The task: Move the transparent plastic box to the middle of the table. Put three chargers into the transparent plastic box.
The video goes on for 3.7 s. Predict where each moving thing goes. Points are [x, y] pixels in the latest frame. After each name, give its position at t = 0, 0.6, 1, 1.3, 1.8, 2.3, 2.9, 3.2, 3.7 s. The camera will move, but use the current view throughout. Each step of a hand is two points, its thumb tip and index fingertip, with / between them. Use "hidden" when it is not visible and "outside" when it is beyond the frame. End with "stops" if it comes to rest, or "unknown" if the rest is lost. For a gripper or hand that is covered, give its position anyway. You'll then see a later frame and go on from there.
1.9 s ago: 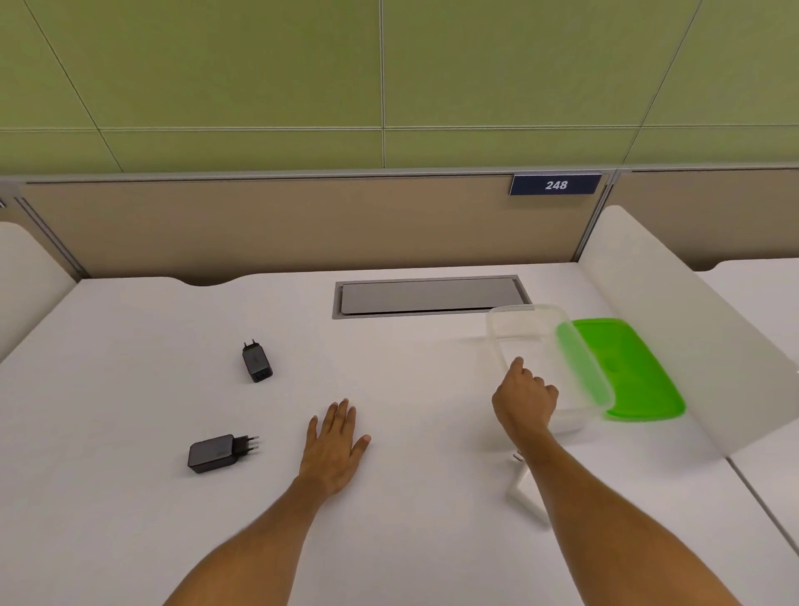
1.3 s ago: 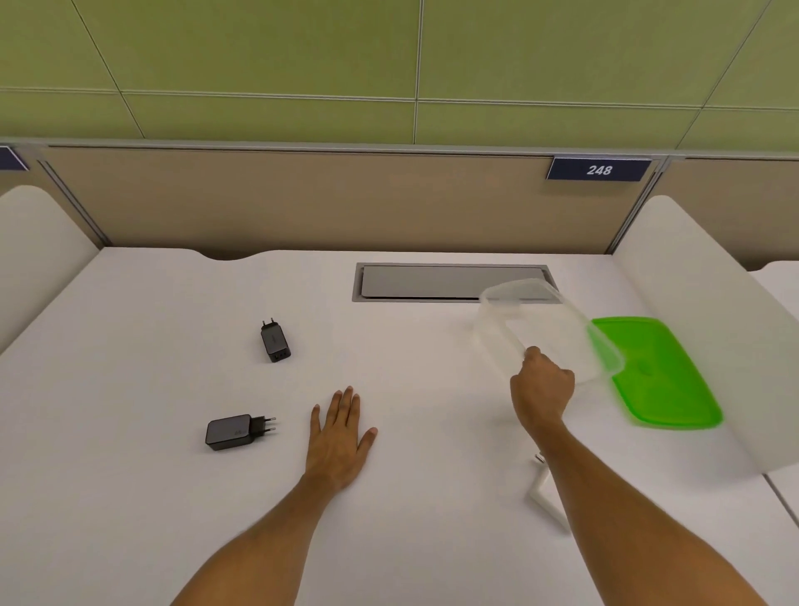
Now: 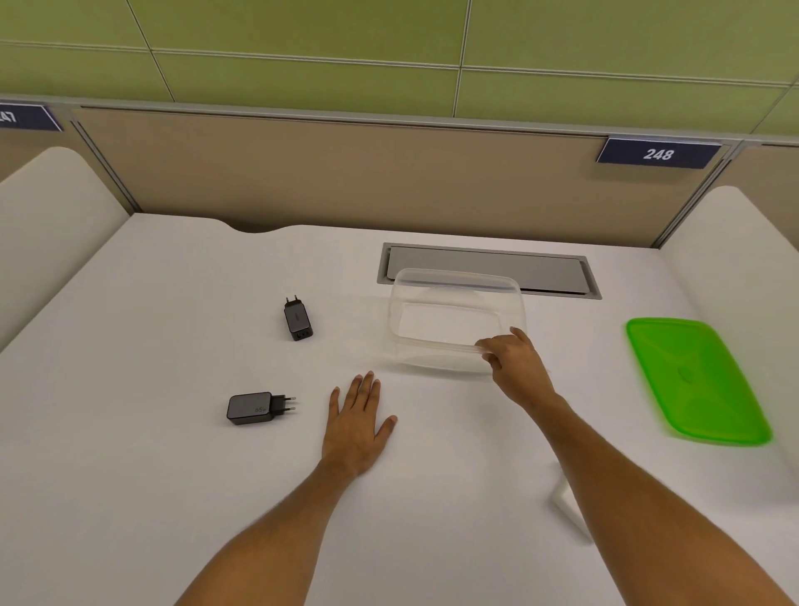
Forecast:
white charger: [569, 505] [569, 505] [569, 505] [577, 478] [573, 488] [551, 407] [482, 308] [473, 323] [471, 335]
right hand: [495, 356]/[480, 347] [507, 387]/[517, 353] [543, 433]/[560, 411] [543, 480]/[568, 447] [556, 508]/[581, 455] [533, 424]/[559, 375] [473, 331]/[486, 291] [466, 347]/[475, 318] [469, 353]/[473, 331]

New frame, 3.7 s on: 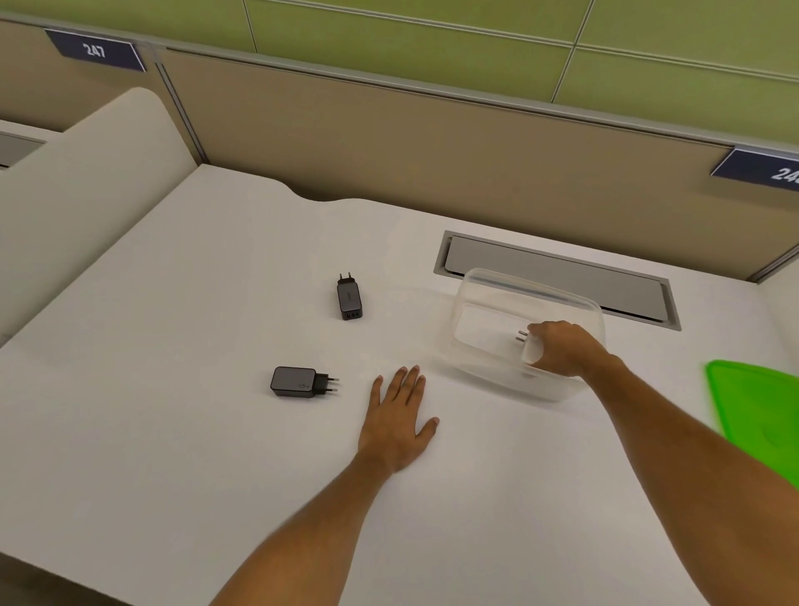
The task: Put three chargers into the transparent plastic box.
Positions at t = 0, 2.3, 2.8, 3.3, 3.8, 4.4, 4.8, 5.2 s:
black charger: [298, 382] [343, 323] [479, 292] [474, 335] stops
right hand: [526, 366]/[532, 341] [361, 333]/[355, 318] [487, 312]/[490, 299] [491, 344]/[484, 328] [484, 303]/[479, 294] [364, 306]/[375, 290] [335, 299]/[363, 291] [342, 306]/[352, 297]

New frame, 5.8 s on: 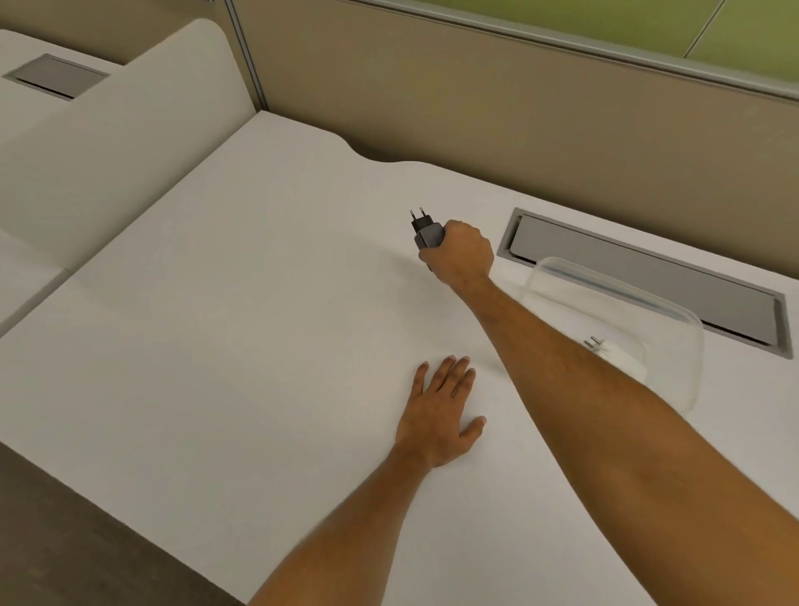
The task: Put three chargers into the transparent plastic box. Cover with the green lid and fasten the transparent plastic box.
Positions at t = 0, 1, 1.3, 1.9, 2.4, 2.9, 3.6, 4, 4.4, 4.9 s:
transparent plastic box: [612, 335] [612, 335] [612, 335] [612, 335] [612, 335] [612, 335] [612, 335] [612, 335] [604, 350] [592, 363]
green plastic lid: outside outside outside outside outside outside outside outside outside [706, 345]
black charger: [427, 234] [566, 306] [553, 315] [567, 326] stops
left hand: [481, 413]/[467, 366] [481, 414]/[469, 366] [481, 414]/[469, 366] [480, 415]/[467, 368] [479, 416]/[468, 369] [485, 423]/[469, 369] [482, 413]/[472, 366] [521, 390]/[511, 341] [559, 328]/[542, 298] [543, 310]/[537, 287]
right hand: [430, 254]/[444, 245] [581, 327]/[581, 306] [575, 336]/[569, 316] [630, 319]/[632, 300] [788, 463]/outside outside outside outside outside outside/[792, 310]

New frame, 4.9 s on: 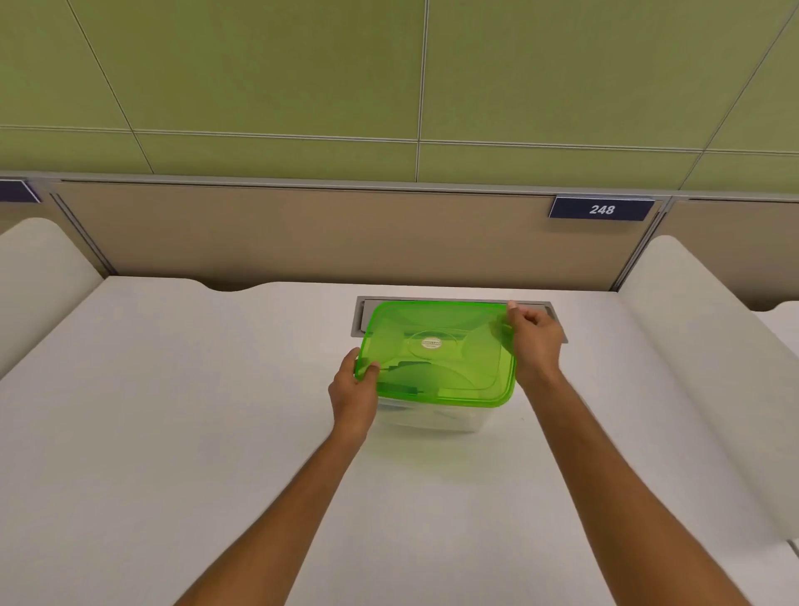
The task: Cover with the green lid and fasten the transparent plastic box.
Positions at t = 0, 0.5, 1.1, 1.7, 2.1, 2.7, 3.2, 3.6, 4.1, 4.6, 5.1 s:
green plastic lid: [437, 351] [435, 360] [433, 368] [432, 370] [432, 368] [431, 373] [429, 376] stops
left hand: [372, 366]/[365, 351] [367, 374]/[363, 354] [368, 376]/[369, 379] [371, 390]/[364, 386] [371, 392]/[361, 389] [370, 397]/[358, 382] [373, 341]/[374, 356] [373, 318]/[366, 335] [370, 323]/[370, 338] [371, 318]/[368, 337] [366, 357]/[358, 379]
right hand: [510, 303]/[505, 314] [485, 339]/[494, 327] [483, 349]/[497, 336] [478, 356]/[498, 366] [482, 358]/[497, 363] [490, 358]/[499, 375] [489, 356]/[496, 380] [488, 356]/[495, 379] [492, 357]/[496, 378] stops

